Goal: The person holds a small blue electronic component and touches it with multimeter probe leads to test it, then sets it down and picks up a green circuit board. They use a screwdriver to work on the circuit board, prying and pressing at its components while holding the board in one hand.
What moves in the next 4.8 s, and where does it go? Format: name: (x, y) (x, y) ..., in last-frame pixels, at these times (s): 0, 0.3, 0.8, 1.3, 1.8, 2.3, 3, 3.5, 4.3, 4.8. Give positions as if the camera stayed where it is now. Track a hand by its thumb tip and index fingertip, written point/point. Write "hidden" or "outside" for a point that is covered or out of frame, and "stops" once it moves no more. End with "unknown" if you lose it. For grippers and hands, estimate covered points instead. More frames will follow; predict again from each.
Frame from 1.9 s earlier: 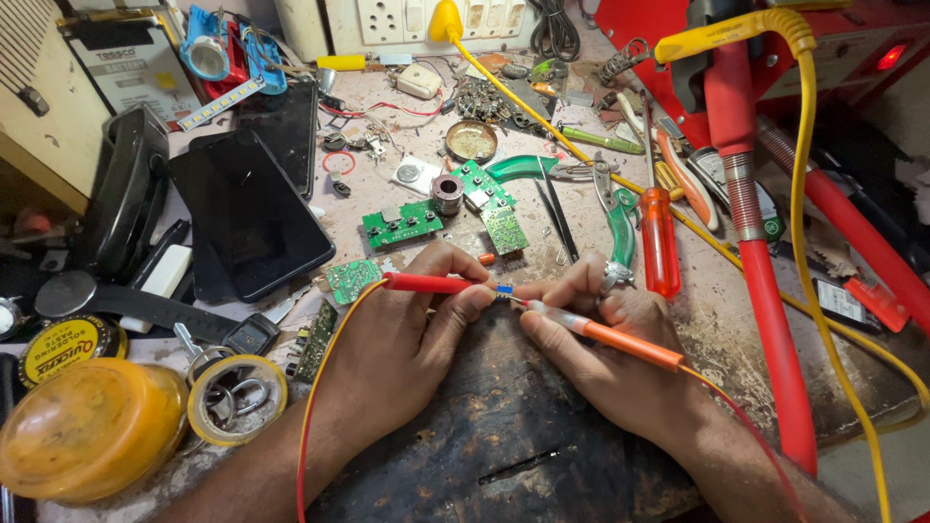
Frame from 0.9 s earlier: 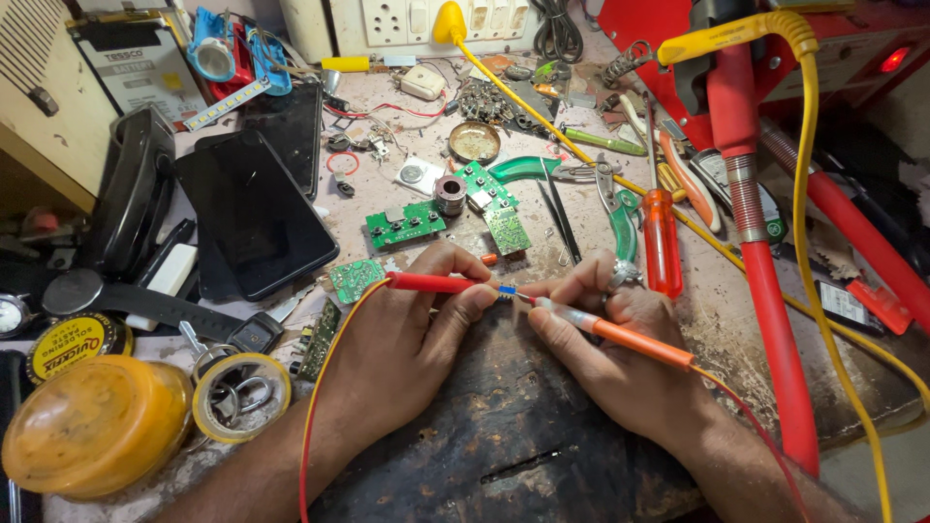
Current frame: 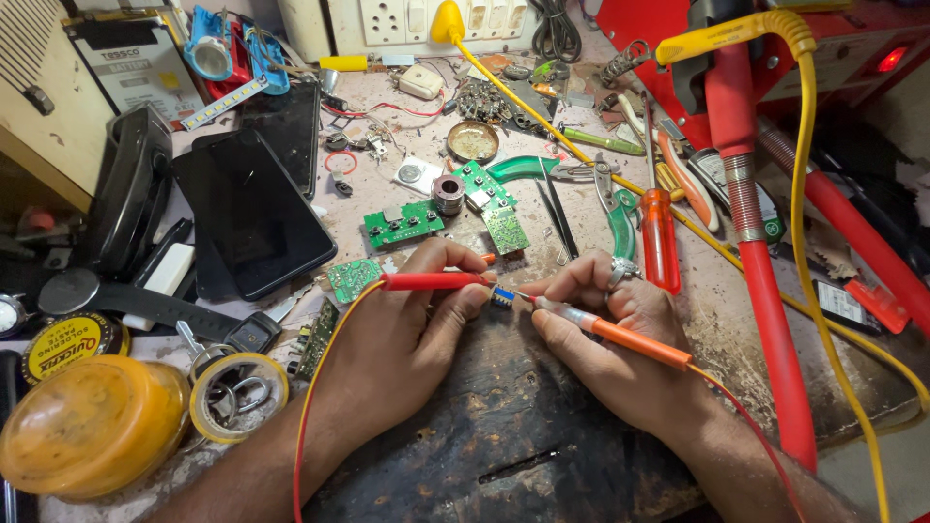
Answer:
red test probe: (432, 280) (437, 283) (443, 283) (442, 287) (448, 289) (449, 289) (450, 292) (435, 279) stops
orange test probe with indicator light: (613, 333) (610, 332) (607, 332) (612, 335) (611, 336) (610, 336) (607, 338) (597, 344) stops
right hand: (539, 320)/(552, 308) (538, 320)/(549, 306) (538, 318)/(548, 305) (542, 320)/(554, 313) (545, 319)/(554, 311) (542, 321)/(552, 313) (542, 321)/(551, 315) (531, 323)/(541, 311) stops

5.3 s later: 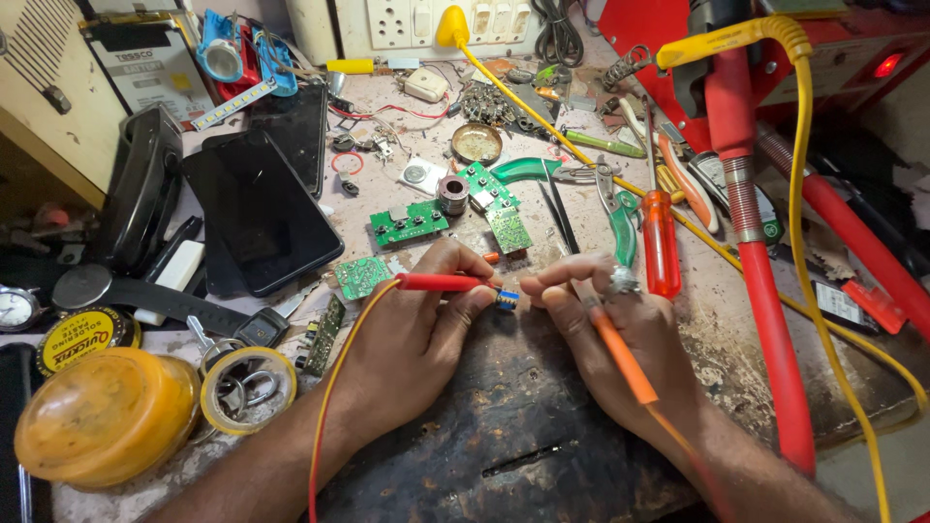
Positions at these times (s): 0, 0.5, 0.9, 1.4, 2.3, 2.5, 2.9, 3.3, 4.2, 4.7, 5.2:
small blue electronic component: (507, 299) (465, 280) (461, 251) stops
red test probe: (443, 282) (312, 212) (392, 228) (538, 258) (581, 163) stops
orange test probe with indicator light: (613, 341) (526, 323) (590, 279) (587, 261) (624, 203) stops
small square green circuit board: (363, 278) (363, 278) (363, 278) (363, 278) (363, 278) (369, 277) (432, 209) (444, 232) (456, 241) (457, 250) (448, 244)
left hand: (487, 294)/(482, 284) (381, 184)/(373, 158) (400, 220)/(404, 183) (464, 291)/(471, 204) (371, 246)/(367, 212) (396, 307)/(367, 244) (432, 255)/(429, 240) (443, 246)/(475, 252) (450, 256)/(481, 251) (453, 272)/(452, 223) (440, 267)/(439, 250)
right hand: (541, 306)/(539, 290) (474, 304)/(488, 267) (523, 249)/(515, 223) (552, 267)/(546, 223) (452, 294)/(439, 261) (461, 277)/(456, 247) (482, 269)/(458, 209) (493, 268)/(471, 207) (502, 254)/(485, 229) (497, 245)/(470, 237) (479, 288)/(452, 228)

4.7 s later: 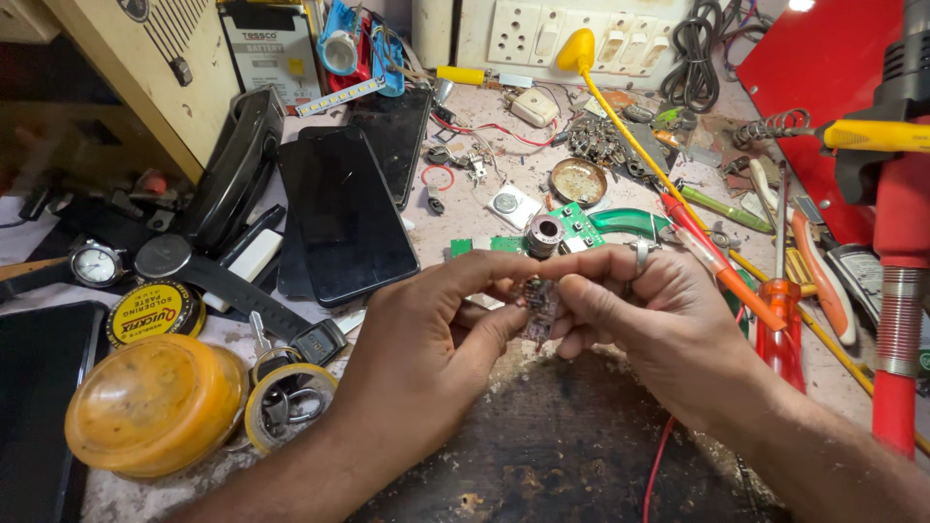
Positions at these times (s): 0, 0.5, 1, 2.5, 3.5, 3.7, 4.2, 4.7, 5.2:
small square green circuit board: (538, 307) (528, 298) (537, 293) (540, 344) (543, 348) (566, 353) (607, 464) (538, 394) (538, 394)
yellow soldering iron: (869, 135) (869, 135) (869, 135) (827, 118) (829, 181) (833, 181) (864, 194) (842, 196) (814, 182)
round orange plastic jar: (155, 404) (155, 404) (155, 404) (155, 404) (155, 404) (155, 404) (155, 404) (82, 366) (20, 335)
left hand: (517, 313)/(527, 261) (504, 305)/(507, 286) (511, 301)/(519, 287) (527, 328)/(521, 338) (535, 335)/(530, 348) (556, 349)/(543, 358) (595, 451)/(592, 435) (405, 363)/(362, 212) (71, 404)/outside
right hand: (569, 292)/(540, 275) (541, 338)/(524, 263) (543, 343)/(529, 257) (790, 128)/(822, 99) (794, 160)/(796, 174) (806, 161)/(808, 163) (924, 193)/(851, 216) (900, 192)/(831, 205) (850, 191)/(803, 190)

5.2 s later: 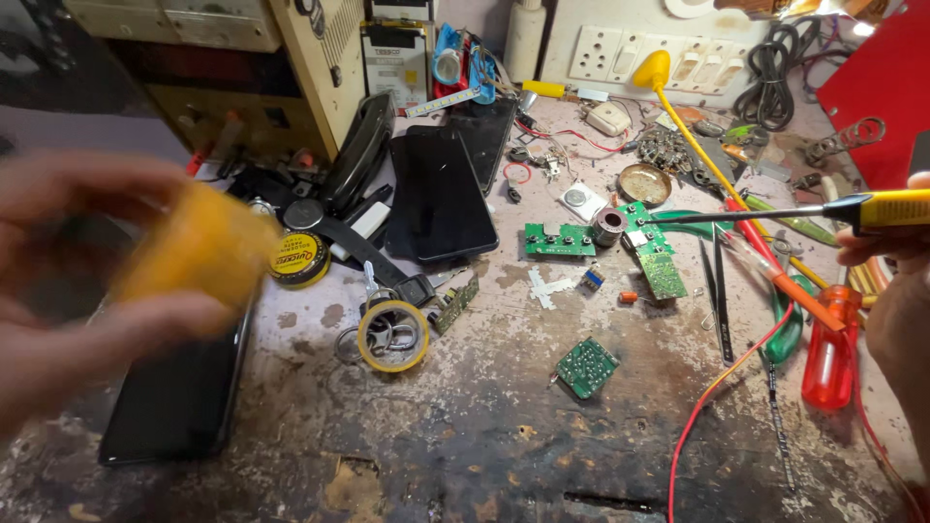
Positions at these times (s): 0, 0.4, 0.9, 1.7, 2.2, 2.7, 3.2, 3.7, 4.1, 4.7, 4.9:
small square green circuit board: (586, 369) (586, 369) (586, 369) (586, 369) (586, 369) (645, 437) (595, 318) (636, 323) (660, 314) (649, 318) (637, 297)
yellow soldering iron: (901, 209) (886, 204) (890, 202) outside outside (854, 220) (918, 208) (730, 270) (752, 268) (748, 287) (808, 275)
round orange plastic jar: (201, 259) (256, 227) (587, 332) (577, 123) (579, 129) stops
left hand: (224, 317)/(190, 193) (178, 211)/(237, 159) (540, 310)/(514, 217) (562, 183)/(574, 80) (598, 197)/(625, 125) (600, 461)/(611, 407) (568, 317)/(565, 302) (603, 315)/(610, 300) (622, 309)/(627, 259) (632, 321)/(634, 332) (609, 298)/(620, 307)
right hand: outside/(890, 220) outside/(883, 213) outside/(904, 192) outside outside (822, 228)/(858, 206) (917, 225)/outside (642, 361)/(692, 288) (657, 359)/(726, 285) (650, 368)/(727, 306) (718, 333)/(786, 263)

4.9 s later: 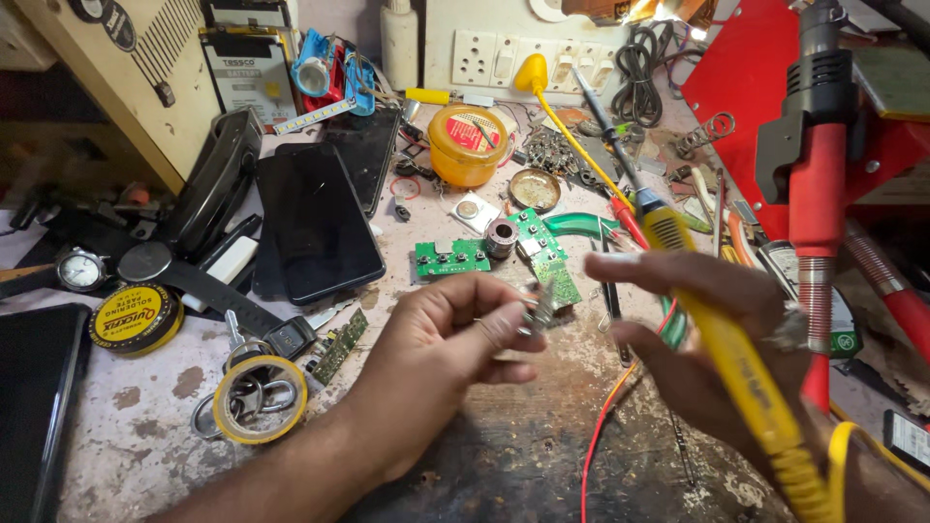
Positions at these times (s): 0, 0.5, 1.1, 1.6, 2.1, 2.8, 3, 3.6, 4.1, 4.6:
small square green circuit board: (542, 305) (489, 255) (487, 257) (481, 252) (494, 255) (486, 261) (489, 263) (474, 252) stops
yellow soldering iron: (687, 269) (833, 215) (798, 249) (788, 256) (790, 253) (793, 275) (789, 273) (758, 277) (715, 302) (712, 313)
left hand: (516, 309)/(529, 316) (468, 260)/(489, 267) (468, 270)/(498, 271) (462, 255)/(467, 263) (466, 261)/(502, 241) (465, 255)/(495, 264) (465, 256)/(495, 265) (447, 244)/(486, 251) (440, 243)/(483, 253) (448, 248)/(479, 252)
right hand: (619, 333)/(668, 259) (853, 232)/(833, 220) (861, 247)/(808, 265) (834, 256)/(813, 265) (849, 264)/(815, 272) (854, 250)/(814, 272) (853, 263)/(809, 269) (790, 278)/(794, 276) (710, 299)/(755, 289) (700, 313)/(738, 301)

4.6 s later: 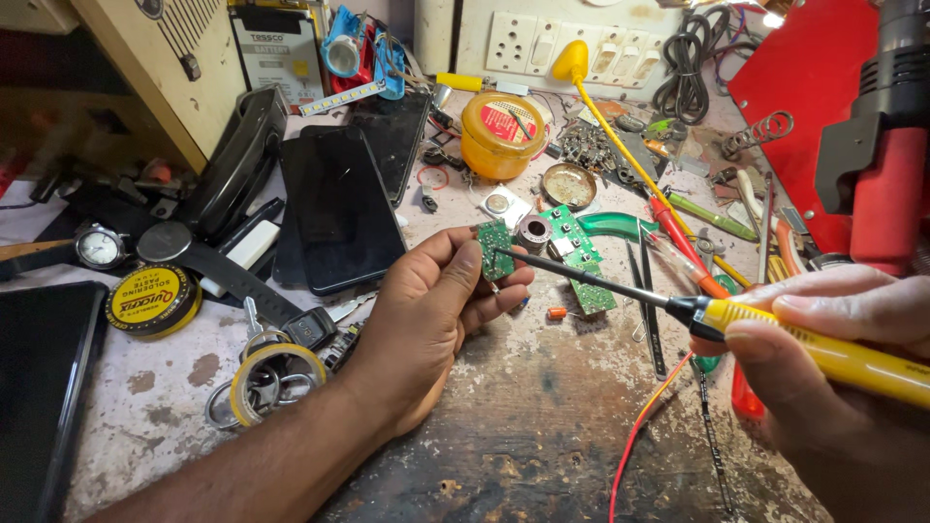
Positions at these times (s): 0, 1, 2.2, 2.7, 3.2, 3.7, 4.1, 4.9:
small square green circuit board: (494, 250) (492, 246) (491, 245) (501, 254) (517, 258) (512, 260) (507, 254) (510, 265)
yellow soldering iron: (753, 328) (764, 346) (728, 349) (766, 322) (822, 299) (806, 302) (825, 291) (795, 320)
left hand: (471, 243)/(503, 249) (468, 235)/(500, 243) (464, 232)/(502, 246) (483, 256)/(490, 227) (505, 278)/(520, 218) (507, 284)/(520, 224) (503, 276)/(512, 217) (488, 263)/(509, 234)
right hand: (739, 327)/(783, 318) (744, 357)/(805, 329) (715, 357)/(782, 326) (797, 322)/(811, 329) (874, 302)/(864, 310) (878, 297)/(852, 312) (883, 280)/(858, 303) (791, 334)/(827, 315)

